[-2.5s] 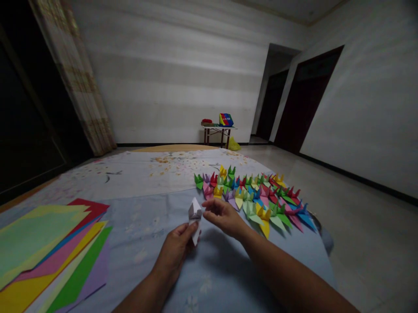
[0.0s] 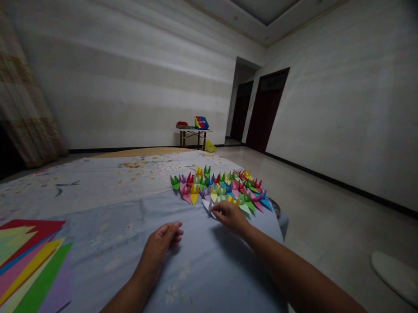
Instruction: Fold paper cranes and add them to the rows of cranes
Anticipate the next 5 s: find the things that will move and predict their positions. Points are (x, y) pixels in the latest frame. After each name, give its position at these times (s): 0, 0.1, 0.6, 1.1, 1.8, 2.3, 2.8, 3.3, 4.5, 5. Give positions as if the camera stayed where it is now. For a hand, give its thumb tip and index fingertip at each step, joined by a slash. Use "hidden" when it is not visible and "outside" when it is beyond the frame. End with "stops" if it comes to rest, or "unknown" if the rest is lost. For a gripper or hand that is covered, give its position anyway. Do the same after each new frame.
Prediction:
purple paper sheet: (59, 289) (59, 289) (59, 289) (59, 289) (59, 289) (59, 289) (59, 289) outside hidden hidden
left hand: (180, 222)/(182, 226) (181, 223)/(183, 227) (186, 227)/(189, 233) (185, 228)/(190, 233) (188, 234)/(192, 241) (194, 242)/(197, 247) (167, 240)/(170, 241) (55, 289)/(56, 284) unknown
right hand: (216, 213)/(212, 212) (210, 221)/(206, 220) (199, 225)/(197, 224) (200, 225)/(198, 226) (200, 228)/(197, 229) (203, 229)/(201, 229) (201, 233)/(199, 234) (201, 229)/(198, 232) (201, 227)/(197, 228) (201, 227)/(196, 228)

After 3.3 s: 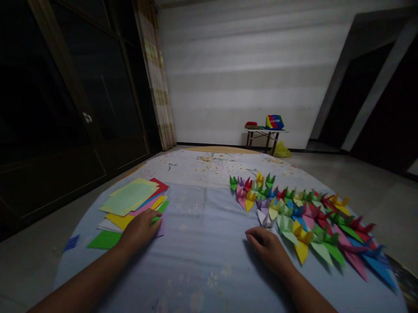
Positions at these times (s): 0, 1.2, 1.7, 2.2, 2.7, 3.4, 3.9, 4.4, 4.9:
purple paper sheet: (157, 231) hidden hidden (205, 218) (229, 239) (224, 231) (226, 226) (224, 229) (228, 237)
right hand: (250, 236)/(246, 237) (250, 234)/(246, 232) (251, 234)/(245, 232) (250, 234)/(246, 233) (249, 237)/(244, 231) (237, 262)/(232, 252) (246, 239)/(246, 225) (245, 238)/(247, 220) (249, 243)/(248, 226)

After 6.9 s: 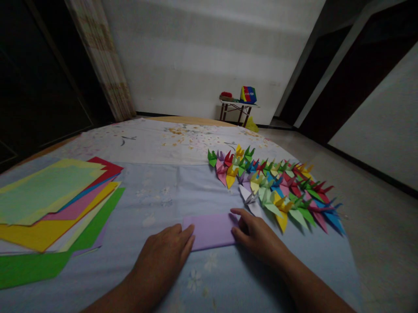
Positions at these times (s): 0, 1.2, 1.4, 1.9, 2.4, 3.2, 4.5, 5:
purple paper sheet: (209, 231) (211, 228) (210, 227) (207, 230) (200, 232) (200, 228) (205, 215) (209, 217)
left hand: (192, 240)/(195, 231) (195, 246)/(193, 231) (195, 245)/(194, 229) (194, 246)/(194, 232) (182, 250)/(187, 234) (194, 219)/(187, 220) (190, 208)/(183, 198) (196, 222)/(202, 214)
right hand: (235, 230)/(229, 213) (203, 285)/(202, 248) (221, 276)/(215, 245) (223, 232)/(219, 223) (209, 236)/(207, 217) (210, 231)/(211, 206) (228, 206)/(228, 194) (226, 207)/(223, 193)

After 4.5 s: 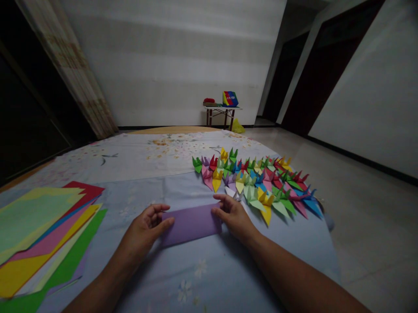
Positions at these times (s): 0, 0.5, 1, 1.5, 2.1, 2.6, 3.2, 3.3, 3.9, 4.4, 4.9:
purple paper sheet: (191, 223) (197, 224) (194, 223) (192, 224) (202, 237) (201, 233) (196, 224) (196, 225) stops
left hand: (175, 219)/(169, 210) (183, 232)/(189, 223) (184, 236)/(187, 229) (188, 242)/(191, 237) (179, 235)/(187, 226) (185, 246)/(194, 244) (191, 240)/(189, 243) (188, 242)/(186, 227) (196, 260)/(192, 232) stops
right hand: (213, 210)/(213, 198) (213, 211)/(209, 198) (199, 231)/(204, 227) (203, 243)/(200, 235) (231, 206)/(218, 196) (211, 239)/(201, 237) (206, 225)/(206, 224) (205, 226)/(203, 220) (206, 227)/(204, 208) stops

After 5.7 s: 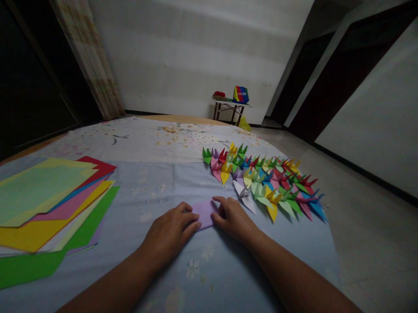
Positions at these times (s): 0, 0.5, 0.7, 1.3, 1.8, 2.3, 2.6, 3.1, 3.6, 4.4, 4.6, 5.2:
purple paper sheet: (204, 214) (204, 213) (203, 213) (207, 214) (206, 215) (202, 212) (207, 215) (200, 216) (199, 214) (195, 200) (201, 214) (206, 220)
left hand: (198, 223)/(201, 220) (199, 226)/(201, 221) (199, 227)/(201, 222) (200, 227)/(201, 221) (199, 229)/(200, 221) (201, 229)/(200, 220) (196, 234)/(199, 219) (194, 238)/(196, 200) (199, 235)/(196, 200) (193, 217)/(199, 212) (195, 221)/(202, 216) (200, 232)/(200, 227)
right hand: (214, 215)/(212, 200) (214, 215)/(212, 200) (211, 216)/(213, 196) (223, 215)/(224, 193) (210, 225)/(213, 201) (210, 220)/(210, 201) (221, 217)/(218, 203) (205, 226)/(200, 199) (204, 224)/(199, 201) (210, 211)/(207, 215) (216, 220)/(212, 224) (223, 231)/(219, 231)

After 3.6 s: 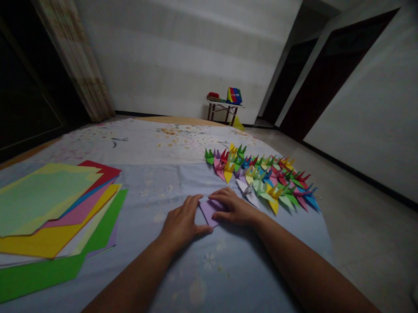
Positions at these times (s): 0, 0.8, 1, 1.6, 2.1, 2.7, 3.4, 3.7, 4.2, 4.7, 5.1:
purple paper sheet: (209, 211) (208, 197) (213, 210) (217, 216) (217, 217) (215, 217) (211, 215) (211, 212) stops
left hand: (211, 230)/(205, 198) (207, 212)/(212, 208) (209, 216)/(214, 212) (212, 227)/(211, 223) (211, 232)/(215, 227) (215, 239)/(218, 241) (213, 242)/(218, 245) (213, 247)/(224, 226) (214, 251)/(224, 233) (213, 247)/(223, 230) (213, 245)/(223, 231)
right hand: (215, 219)/(208, 199) (222, 207)/(219, 210) (226, 215)/(224, 218) (233, 225)/(229, 225) (234, 223)/(230, 224) (229, 220)/(226, 217) (219, 212)/(223, 212) (218, 213)/(221, 212) (217, 213)/(219, 211) (217, 213)/(219, 206) (215, 213)/(218, 205)

